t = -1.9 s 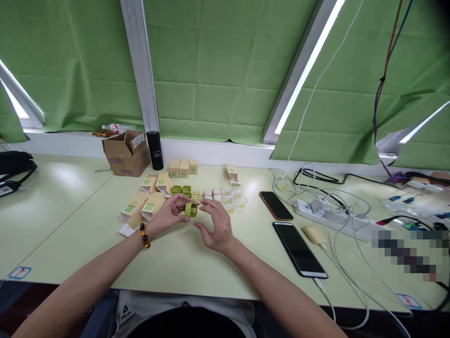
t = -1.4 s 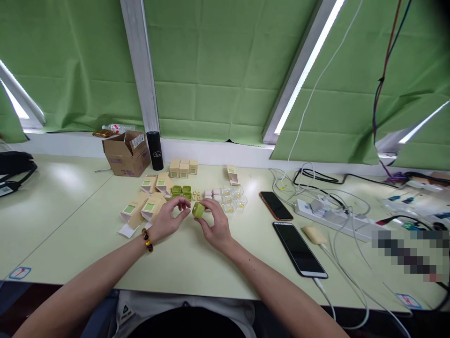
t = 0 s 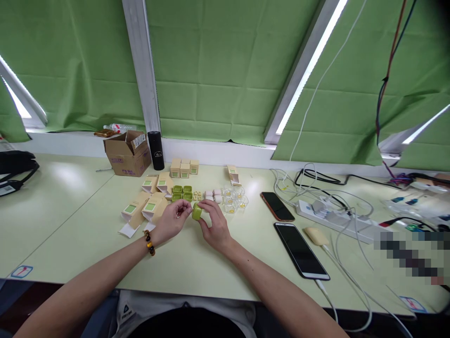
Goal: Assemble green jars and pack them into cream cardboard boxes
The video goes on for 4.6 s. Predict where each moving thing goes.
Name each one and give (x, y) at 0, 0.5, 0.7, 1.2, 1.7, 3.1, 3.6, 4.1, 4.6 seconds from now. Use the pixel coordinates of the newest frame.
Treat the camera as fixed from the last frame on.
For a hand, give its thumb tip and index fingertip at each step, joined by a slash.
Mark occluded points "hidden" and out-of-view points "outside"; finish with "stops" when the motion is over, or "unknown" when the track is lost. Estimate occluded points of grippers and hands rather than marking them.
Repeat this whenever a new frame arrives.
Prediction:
left hand: (193, 208)/(191, 211) (190, 204)/(189, 208) (188, 203)/(188, 202) (194, 217)/(197, 201) (193, 216)/(197, 201) (194, 216)/(195, 202) (194, 216)/(195, 203) (191, 210)/(192, 206) (189, 203)/(189, 225)

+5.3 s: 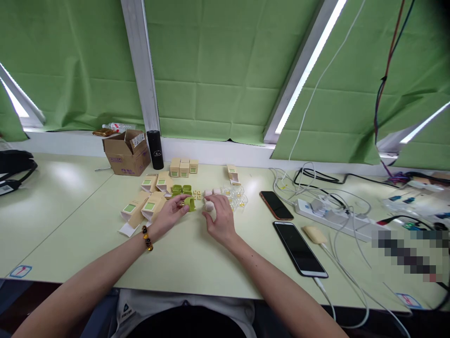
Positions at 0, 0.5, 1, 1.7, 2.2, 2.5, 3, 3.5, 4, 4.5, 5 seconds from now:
green jar lid with ring handle: (189, 204) (187, 200) (184, 198) (186, 200) (189, 203) (191, 205) (190, 205) (191, 206) (192, 207) (193, 205) (198, 201)
pale pink inner cup: (209, 206) (208, 205) (206, 204) (209, 198) (208, 202) (207, 203) (201, 206) stops
left hand: (191, 206)/(192, 197) (186, 205)/(186, 193) (184, 203)/(182, 190) (187, 205)/(185, 193) (189, 208)/(189, 195) (191, 210)/(191, 197) (190, 205)/(192, 196) (191, 206)/(193, 199) (193, 212)/(195, 200) (197, 214)/(199, 195) (202, 210)/(206, 190)
right hand: (206, 211)/(204, 198) (214, 208)/(210, 205) (215, 207)/(205, 205) (212, 202)/(207, 202) (205, 208)/(211, 200) (205, 207)/(208, 197) (199, 209)/(203, 202) (200, 207)/(198, 203) (200, 207)/(198, 205) (201, 207)/(199, 205) (207, 201)/(203, 204)

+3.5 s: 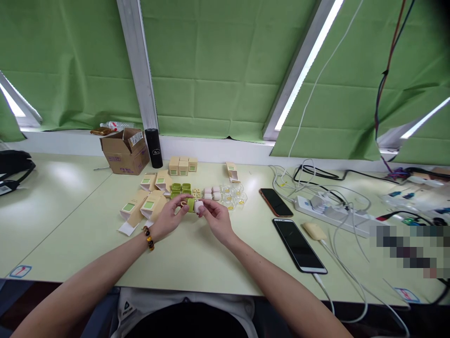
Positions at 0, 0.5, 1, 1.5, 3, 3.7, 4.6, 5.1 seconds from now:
left hand: (190, 205)/(192, 197) (192, 210)/(195, 198) (196, 212)/(198, 194) (202, 208)/(205, 188) (195, 202)/(197, 192) (199, 206)/(204, 199) (203, 210)/(203, 200) (200, 206)/(202, 203)
right hand: (199, 205)/(197, 202) (199, 205)/(197, 203) (200, 205)/(198, 203) (206, 200)/(202, 203) (198, 208)/(202, 201) (198, 214)/(195, 202) stops

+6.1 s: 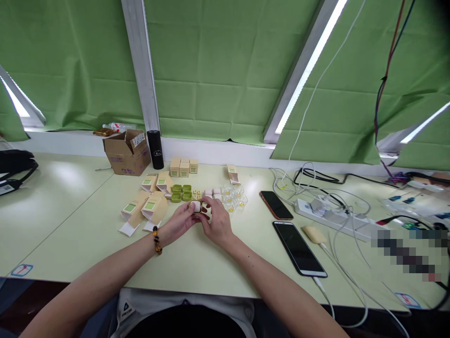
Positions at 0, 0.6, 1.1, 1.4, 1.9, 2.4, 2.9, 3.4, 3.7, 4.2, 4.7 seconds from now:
green jar lid with ring handle: (199, 207) (200, 206) (194, 200) (188, 196) (186, 197) (184, 197) (184, 195) (184, 197) (183, 197) (184, 198) (187, 198)
pale pink inner cup: (195, 207) hidden hidden hidden (191, 199) (189, 199) (188, 197) (188, 199) (189, 199) (190, 198) (194, 199)
clear jar body with yellow label: (229, 205) (229, 205) (229, 205) (229, 205) (217, 207) (201, 208) (203, 202) (205, 205) (211, 201) stops
left hand: (196, 203)/(204, 204) (191, 211)/(204, 198) (196, 209)/(194, 194) (192, 200)/(192, 197) (189, 198)/(190, 198) (186, 195)/(188, 198) (184, 194)/(186, 198) (186, 197)/(185, 197) (186, 199)/(185, 195) (188, 201)/(184, 192) (190, 199)/(189, 195)
right hand: (200, 213)/(201, 198) (205, 204)/(210, 196) (218, 196)/(215, 196) (235, 191)/(231, 192) (219, 204)/(218, 210) (206, 204)/(205, 210) (210, 208)/(206, 207) (213, 214)/(209, 211) (220, 205)/(214, 204) (205, 211)/(213, 195) (204, 209)/(209, 196)

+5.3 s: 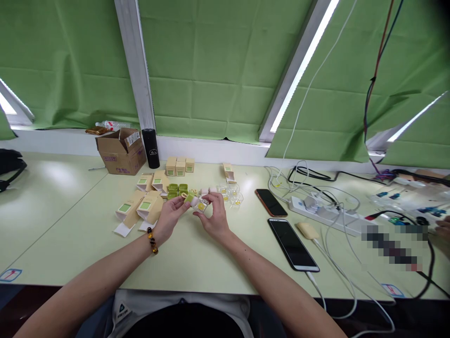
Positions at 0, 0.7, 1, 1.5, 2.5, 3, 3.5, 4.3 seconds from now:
green jar lid with ring handle: (190, 199) (193, 202) (192, 202) (194, 203) (195, 202) (195, 200) (198, 199) (192, 208)
clear jar body with yellow label: (201, 206) (200, 208) (199, 208) (199, 209) (196, 208) (196, 207) (204, 204) (194, 215)
left hand: (192, 202)/(193, 198) (195, 206)/(194, 200) (195, 208)/(193, 201) (196, 211)/(192, 202) (195, 208)/(192, 196) (195, 206)/(191, 197) (185, 199)/(189, 196) (198, 214)/(194, 201)
right hand: (195, 210)/(202, 198) (194, 211)/(200, 200) (195, 212)/(199, 201) (194, 213)/(199, 202) (196, 210)/(198, 198) (192, 215)/(197, 194) (209, 200)/(200, 198) (195, 219)/(193, 206)

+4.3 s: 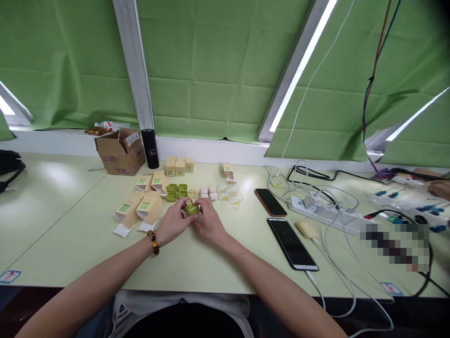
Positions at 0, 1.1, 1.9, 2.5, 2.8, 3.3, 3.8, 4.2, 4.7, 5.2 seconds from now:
green jar lid with ring handle: (191, 208) (195, 218) (195, 219) (195, 219) hidden hidden hidden hidden hidden hidden
clear jar body with yellow label: (193, 215) (195, 224) (195, 225) (195, 225) hidden hidden hidden hidden hidden hidden
cream cardboard box with green label: (229, 172) (230, 169) (181, 184) (192, 196) (195, 208) (197, 211) (189, 194) (192, 197) (195, 197) (196, 198)
left hand: (198, 214)/(194, 202) (196, 228)/(200, 214) (181, 196)/(182, 184) (190, 209)/(179, 186) (183, 211)/(189, 211) (186, 216)/(191, 212) (182, 200)/(175, 187) (182, 199)/(189, 195) (192, 209)/(192, 192) (193, 209)/(193, 195)
right hand: (194, 219)/(193, 206) (223, 173)/(221, 176) (190, 224)/(181, 210) (206, 213)/(210, 193) (209, 215)/(212, 200) (211, 216)/(214, 204) (206, 218)/(211, 200) (202, 217)/(198, 201) (204, 213)/(201, 198) (203, 211)/(203, 199)

